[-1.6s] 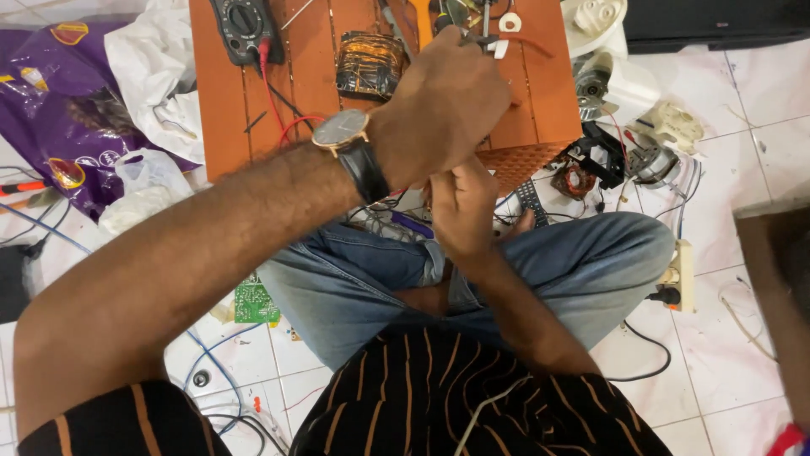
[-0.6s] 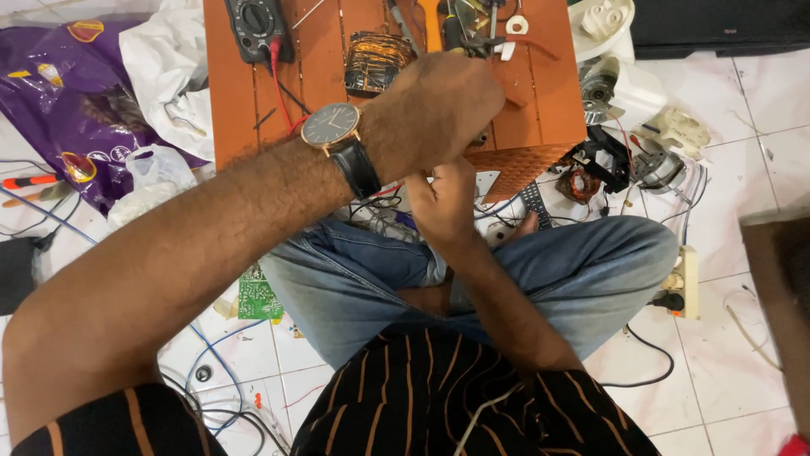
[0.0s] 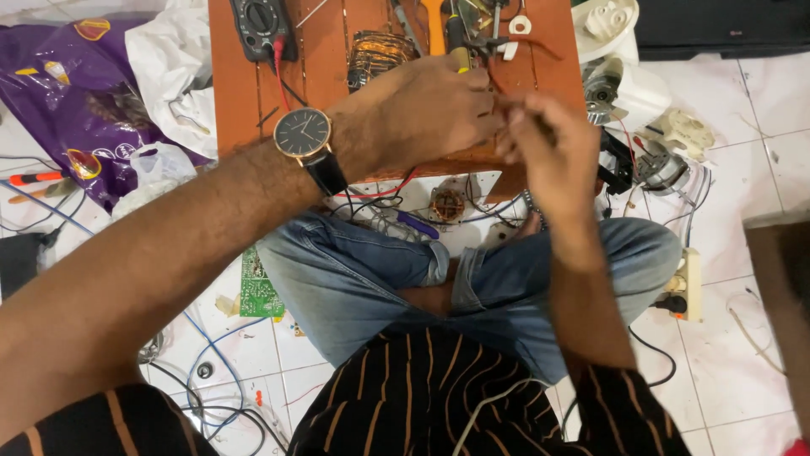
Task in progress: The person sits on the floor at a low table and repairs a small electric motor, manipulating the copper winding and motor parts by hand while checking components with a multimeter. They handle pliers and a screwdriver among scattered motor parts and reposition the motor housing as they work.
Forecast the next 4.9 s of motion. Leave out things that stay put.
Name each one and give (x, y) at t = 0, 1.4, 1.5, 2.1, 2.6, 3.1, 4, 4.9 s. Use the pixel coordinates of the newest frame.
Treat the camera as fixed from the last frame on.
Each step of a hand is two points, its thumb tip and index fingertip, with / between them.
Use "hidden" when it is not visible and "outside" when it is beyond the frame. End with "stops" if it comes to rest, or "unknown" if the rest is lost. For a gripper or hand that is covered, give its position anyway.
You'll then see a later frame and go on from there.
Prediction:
left hand: (459, 108)/(474, 102) (442, 119)/(437, 116) (442, 119)/(441, 115) (435, 116)/(422, 118) (433, 122)/(424, 122) (425, 139)/(413, 132) (435, 145)/(434, 77) (430, 100)/(418, 101)
right hand: (509, 123)/(501, 109) (476, 125)/(475, 125) (463, 143)/(465, 148) (448, 161)/(449, 159) (427, 161)/(431, 150) (461, 117)/(459, 105) (451, 123)/(455, 121) (448, 133)/(447, 122)

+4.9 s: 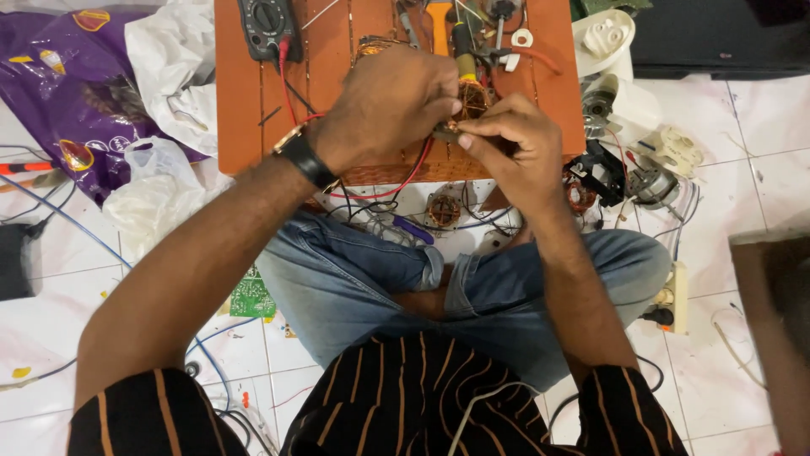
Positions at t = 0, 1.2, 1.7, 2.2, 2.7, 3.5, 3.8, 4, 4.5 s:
copper-wound motor stator with string lacing: (470, 104) (467, 95) (470, 99) (474, 96) (480, 90) (478, 94) (478, 86) stops
left hand: (447, 104)/(436, 104) (472, 109)/(483, 73) (455, 126)/(448, 124) (468, 115)/(459, 116) (477, 115)/(470, 114) (482, 136)/(465, 106) (471, 127)/(462, 119) (476, 127)/(460, 119) (469, 126)/(464, 118)
right hand: (463, 138)/(463, 127) (470, 121)/(477, 116) (479, 121)/(482, 114) (479, 136)/(475, 133) (469, 133)/(462, 133) (521, 85)/(512, 72) (501, 104)/(491, 85) (492, 112)/(483, 94) (482, 118)/(471, 108)

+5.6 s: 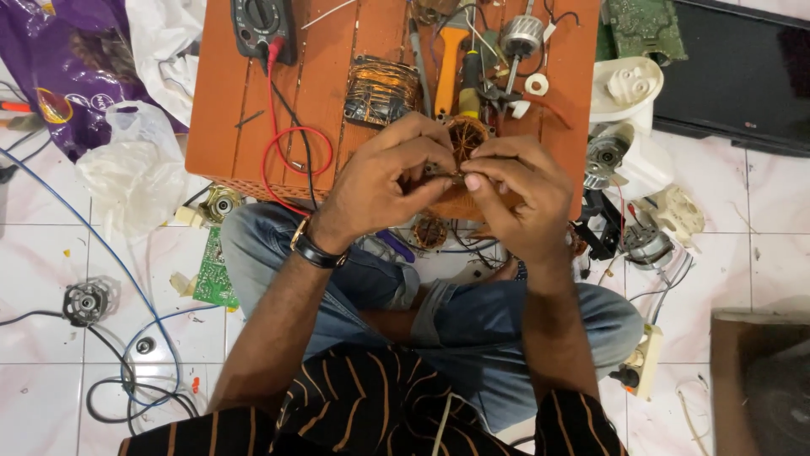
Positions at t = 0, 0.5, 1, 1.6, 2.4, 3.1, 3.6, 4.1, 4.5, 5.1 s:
copper-wound motor stator with string lacing: (464, 139) (463, 143) (464, 141) (465, 143) (468, 141) (473, 138) (481, 142) stops
left hand: (444, 182)/(449, 168) (448, 173)/(450, 166) (447, 173)/(449, 158) (448, 168)/(453, 152) (447, 162)/(450, 155) (431, 161)/(441, 153) (375, 162)/(383, 158) (437, 321)/(436, 315) (426, 297)/(426, 302) (423, 301)/(424, 299)
right hand: (472, 167)/(464, 164) (458, 171)/(461, 165) (447, 170)/(459, 152) (448, 172)/(463, 143) (456, 165)/(463, 158) (478, 169)/(488, 159) (593, 254)/(582, 259) (532, 259)/(545, 268) (535, 266)/(536, 265) (689, 336)/(677, 327)

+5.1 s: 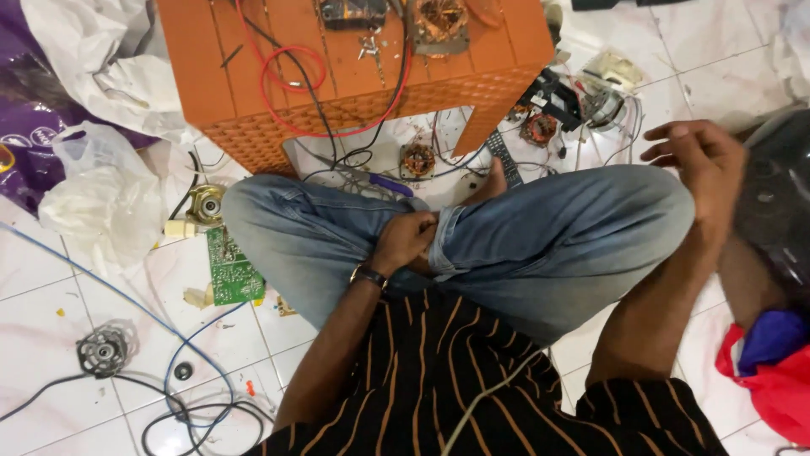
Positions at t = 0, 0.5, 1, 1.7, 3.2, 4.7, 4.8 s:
left hand: (433, 231)/(433, 232) (439, 233)/(439, 237) (446, 235)/(455, 239) (471, 242)/(482, 235) outside outside outside
right hand: (671, 137)/(658, 139) (605, 159)/(586, 163) (522, 167)/(499, 172) (505, 210)/(481, 201) outside outside outside

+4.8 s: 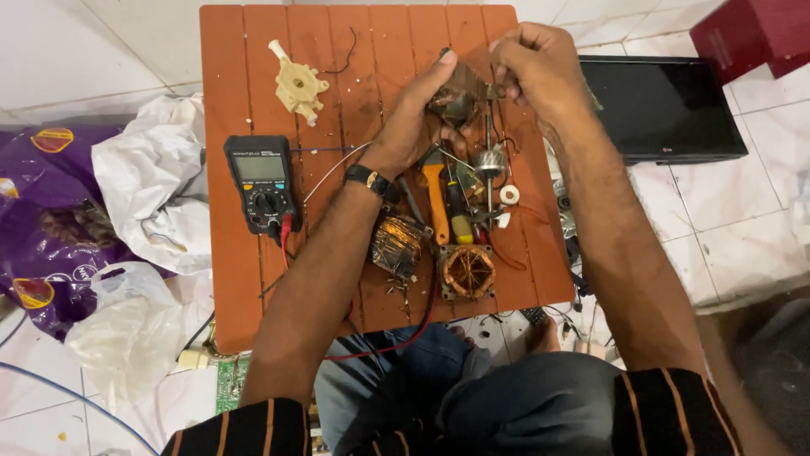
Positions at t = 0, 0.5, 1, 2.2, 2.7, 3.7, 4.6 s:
dark rusty motor stator: (458, 95) (449, 85) (440, 82) (445, 85) (420, 68) (427, 70) (456, 84)
left hand: (448, 61)/(478, 86) (420, 50)/(475, 69) (407, 48)/(462, 63) (419, 57)/(466, 61) (381, 45)/(433, 33) (388, 48)/(445, 36) (448, 71)/(465, 48)
right hand: (497, 51)/(496, 59) (489, 115)/(491, 109) (457, 116)/(466, 117) (480, 97)/(484, 101) (471, 148)/(472, 155) (518, 95)/(508, 85) (480, 109)/(482, 119)

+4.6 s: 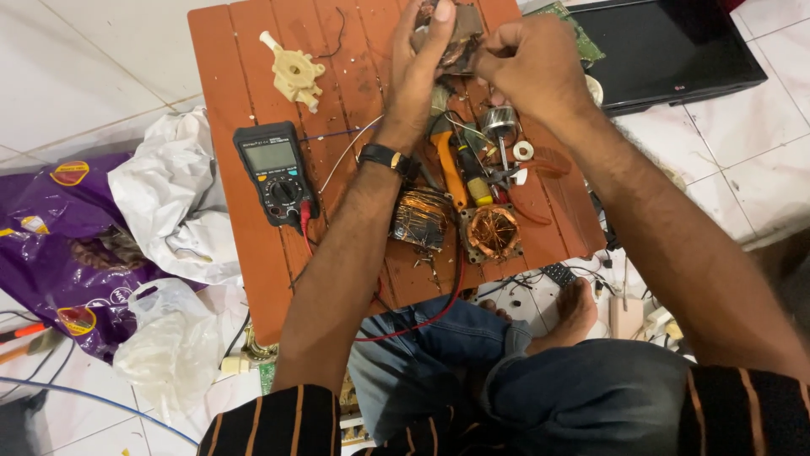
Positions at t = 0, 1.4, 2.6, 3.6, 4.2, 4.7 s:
dark rusty motor stator: (453, 38) (462, 64) (473, 59) (470, 51) (426, 45) (407, 46)
left hand: (443, 23)/outside (449, 28)/(483, 35) (506, 95)/(479, 5) (507, 81)/outside (383, 11)/(440, 6) (355, 15)/(437, 10)
right hand: (481, 63)/(484, 73) (522, 18)/(519, 35) (507, 48)/(511, 32) (513, 50)/(513, 25) (523, 134)/(532, 85) (523, 172)/(544, 112)

